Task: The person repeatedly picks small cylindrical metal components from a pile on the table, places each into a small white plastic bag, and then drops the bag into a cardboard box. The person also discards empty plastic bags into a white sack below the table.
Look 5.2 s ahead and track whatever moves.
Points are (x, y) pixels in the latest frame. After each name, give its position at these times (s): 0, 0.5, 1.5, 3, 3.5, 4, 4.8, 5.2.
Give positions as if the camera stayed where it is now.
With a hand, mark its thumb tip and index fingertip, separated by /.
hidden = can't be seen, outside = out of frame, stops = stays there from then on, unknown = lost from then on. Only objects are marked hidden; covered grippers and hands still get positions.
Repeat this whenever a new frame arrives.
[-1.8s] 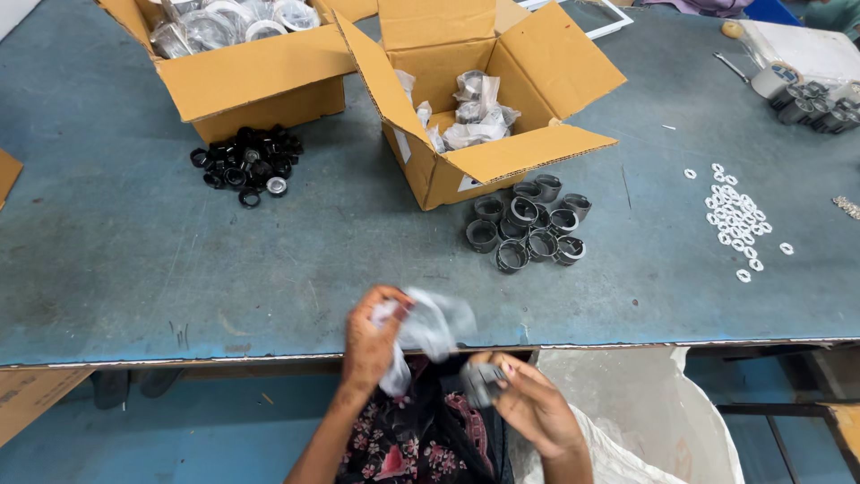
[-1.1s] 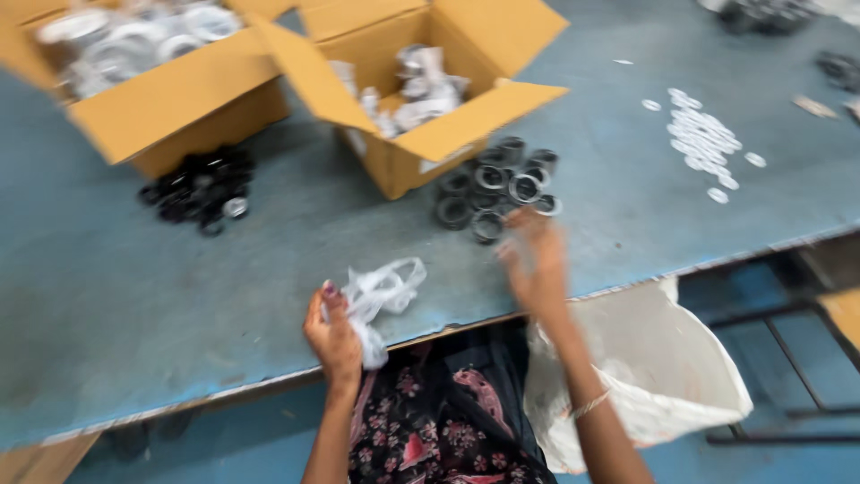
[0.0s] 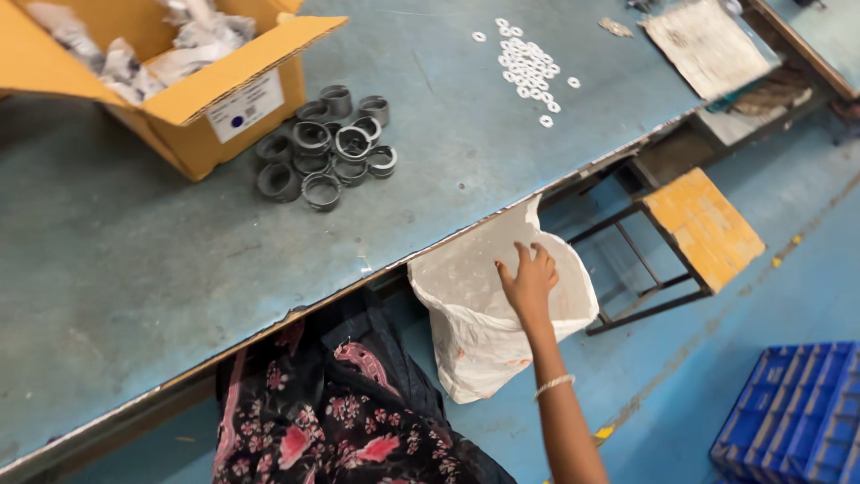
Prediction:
bunch of bagged metal rings: (199, 43) (199, 43) (199, 43) (199, 43) (213, 73) (214, 72) outside outside
left hand: (246, 396)/(265, 320) (279, 407)/(278, 362) (262, 416)/(259, 376) (35, 362)/(11, 350) (58, 365)/(45, 353) (68, 361)/(62, 352) (53, 360)/(52, 354) (89, 274)/(71, 252)
right hand: (497, 264)/(516, 243) (480, 263)/(481, 253) (404, 279)/(401, 272) (198, 92)/(194, 41) (220, 103)/(193, 53) (219, 103)/(213, 53) outside outside

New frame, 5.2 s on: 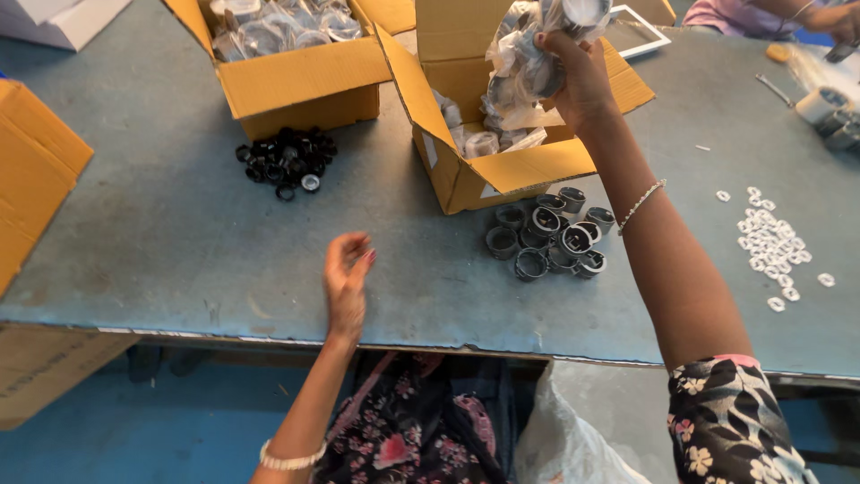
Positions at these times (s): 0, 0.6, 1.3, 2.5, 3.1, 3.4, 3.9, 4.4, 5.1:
bunch of bagged metal rings: (537, 56) (432, 210) (414, 229) (387, 227) stops
gray metal ring: hidden hidden hidden (461, 302) (442, 297) (456, 305) (463, 290) stops
small white plastic bag: hidden hidden hidden (468, 296) (465, 291) (477, 314) (460, 312) stops
left hand: (369, 251)/(364, 232) (387, 242)/(385, 205) (420, 239)/(384, 204) (451, 313)/(444, 291) (440, 309)/(435, 288) (439, 309)/(441, 300) (456, 304)/(444, 284) (441, 290)/(435, 289) (441, 294)/(438, 294)
right hand: (547, 41)/(548, 22) (436, 216)/(430, 188) (425, 251)/(442, 213) (487, 294)/(482, 280) (533, 290)/(510, 265) (513, 279)/(460, 298) (468, 299)/(469, 293) (474, 296)/(474, 302) (476, 297)/(474, 306)

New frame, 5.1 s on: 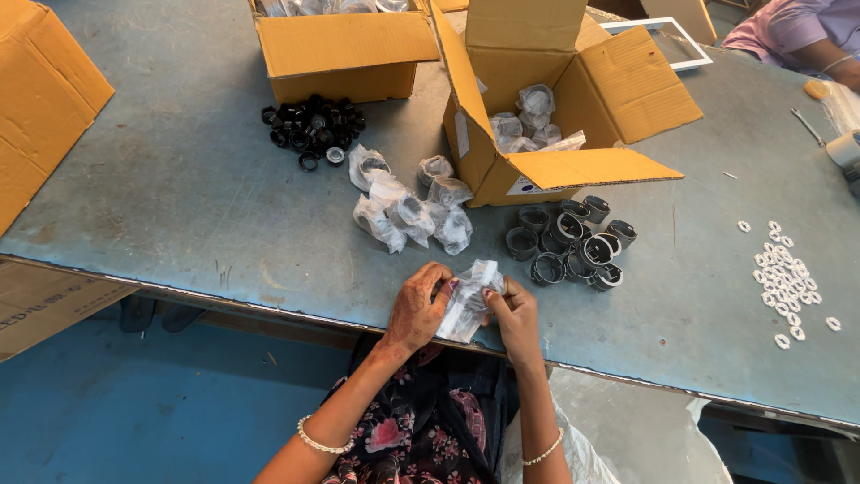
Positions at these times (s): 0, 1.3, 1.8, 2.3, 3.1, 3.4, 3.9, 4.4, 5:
gray metal ring: (480, 285) (481, 288) (464, 276) (469, 279) (479, 281) (468, 282) (469, 290) (582, 283) (605, 222)
small white plastic bag: (469, 301) (468, 314) (464, 295) (470, 294) (480, 280) (468, 291) (479, 286) (483, 292) (468, 303)
left hand: (455, 282)/(451, 282) (464, 287)/(455, 281) (452, 289)/(452, 282) (449, 291)/(444, 287) (426, 264)/(427, 269) (453, 287)/(434, 267) (437, 280)/(428, 268) (438, 282)/(436, 265) (429, 273)/(429, 269)
right hand: (487, 290)/(484, 299) (492, 300)/(488, 303) (470, 294)/(476, 274) (471, 301)/(471, 295) (533, 287)/(531, 283) (487, 294)/(496, 293) (499, 298)/(524, 270) (584, 282)/(574, 273) (577, 243)/(577, 239)

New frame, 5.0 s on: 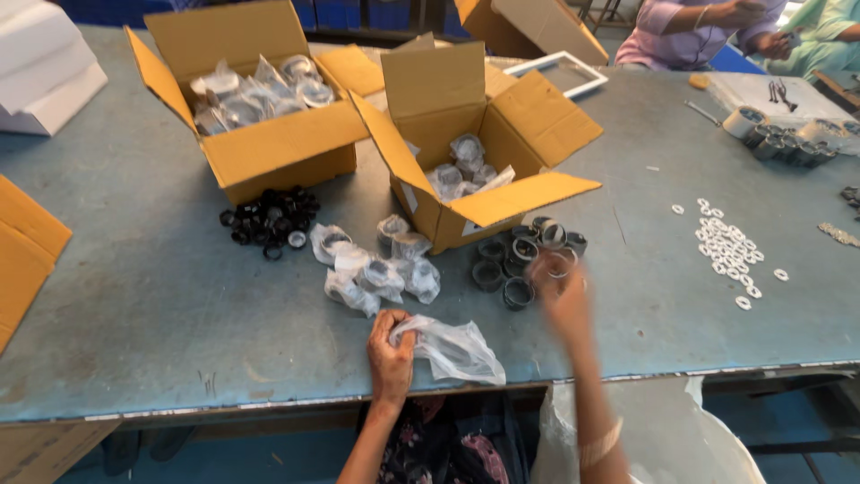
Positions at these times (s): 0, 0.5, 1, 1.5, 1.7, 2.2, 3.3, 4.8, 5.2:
small white plastic bag: (453, 348) (430, 355) (417, 349) (405, 344) (425, 345) hidden hidden hidden hidden
gray metal ring: (422, 280) (422, 280) (422, 280) (428, 311) (448, 328) (438, 342) (451, 348) (463, 352) (476, 342)
small white plastic bag: (422, 280) (422, 280) (422, 280) (429, 311) (448, 325) (452, 324) (464, 325) (457, 340) (456, 347)
left hand: (410, 328)/(409, 324) (413, 358)/(445, 344) (402, 350)/(423, 338) (427, 332)/(412, 323) (453, 340)/(443, 326) (430, 345)/(437, 337) (440, 342)/(436, 337) (431, 340)/(425, 337) (425, 340)/(419, 336)
right hand: (537, 269)/(537, 265) (443, 335)/(434, 321) (411, 338)/(422, 302) (440, 316)/(441, 315) (465, 326)/(460, 331) (505, 322)/(487, 320) (474, 350)/(473, 342) (463, 358)/(464, 340) (492, 339)/(494, 329)

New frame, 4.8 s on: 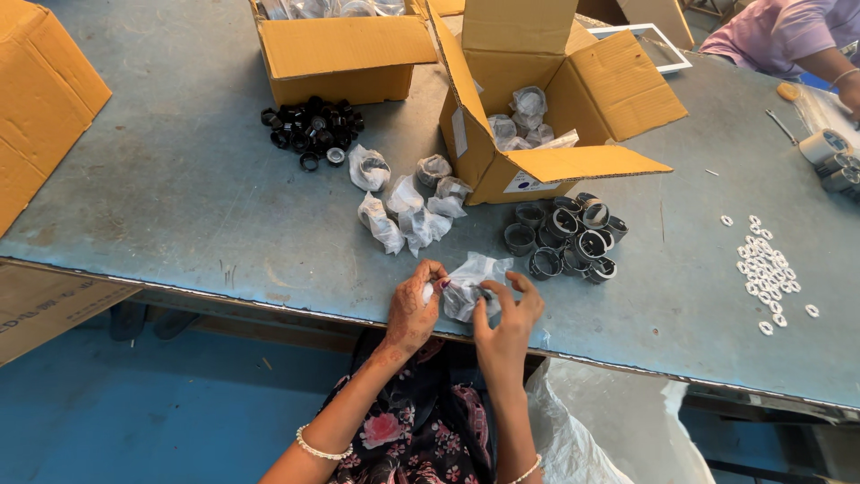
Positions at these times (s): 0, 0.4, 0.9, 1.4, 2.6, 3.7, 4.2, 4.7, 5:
gray metal ring: (484, 294) (501, 287) (546, 266) (590, 223) (598, 211) stops
small white plastic bag: (474, 285) (473, 291) (489, 276) (482, 266) (429, 343) (393, 281) (445, 298) stops
gray metal ring: hidden hidden hidden hidden (416, 227) (452, 270) (479, 324) (474, 323) (480, 317)
small white plastic bag: hidden hidden hidden hidden (418, 228) (456, 265) (485, 319) (480, 319) (484, 305)
left hand: (449, 279)/(443, 275) (443, 278)/(438, 273) (451, 289)/(449, 282) (444, 286)/(441, 279) (417, 312)/(454, 287) (412, 265)/(418, 264) (468, 316)/(470, 313) (463, 315)/(470, 313) (472, 321)/(466, 309)
right hand: (478, 303)/(484, 286) (512, 291)/(516, 282) (549, 265)/(547, 257) (603, 230)/(600, 222) (423, 308)/(414, 318) (468, 278)/(454, 271) (496, 340)/(475, 314) (489, 345)/(474, 312) (483, 336)/(496, 308)

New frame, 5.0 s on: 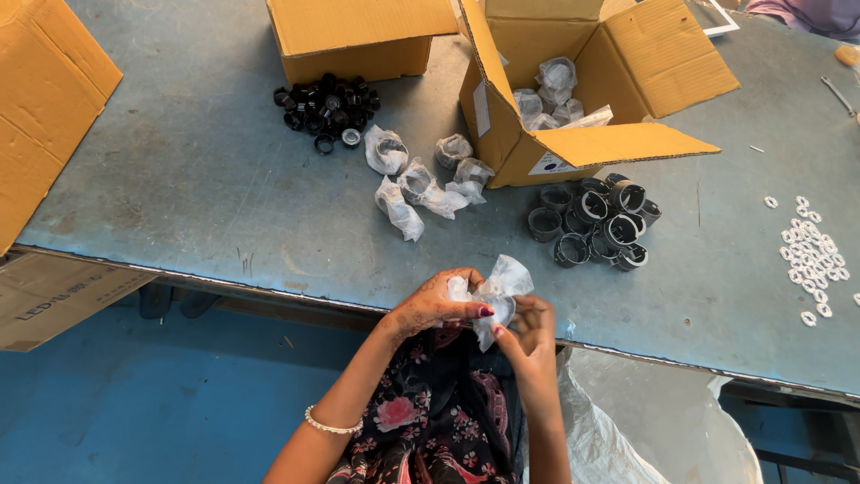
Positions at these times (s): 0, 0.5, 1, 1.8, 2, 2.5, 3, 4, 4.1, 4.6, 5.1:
gray metal ring: (496, 308) (496, 298) (492, 303) (493, 321) (501, 322) (581, 284) (620, 196) hidden hidden hidden hidden
small white plastic bag: (500, 296) (502, 288) (504, 303) (505, 313) (496, 293) (491, 309) (487, 302) hidden hidden hidden hidden
bagged metal ring: (426, 188) (426, 188) (426, 188) (426, 188) (426, 188) (426, 188) (426, 188) (426, 188) (426, 188) (421, 196) (432, 228)
left hand: (487, 313)/(481, 300) (496, 308)/(488, 298) (480, 301)/(482, 300) (492, 294)/(492, 296) (481, 270)/(482, 282) (472, 266)/(471, 286) (470, 277)/(459, 291) (463, 280)/(494, 272) (453, 274)/(481, 263) (399, 230)/(413, 259) (420, 233)/(428, 253)
right hand: (498, 328)/(513, 299) (508, 309)/(513, 309) (539, 305)/(541, 312) (501, 341)/(515, 327) (510, 342)/(518, 333) (588, 301)/(582, 291) (604, 197)/(618, 175) (467, 289)/(467, 264) (456, 279)/(456, 253) (444, 225)/(428, 192) (430, 261)/(434, 234)

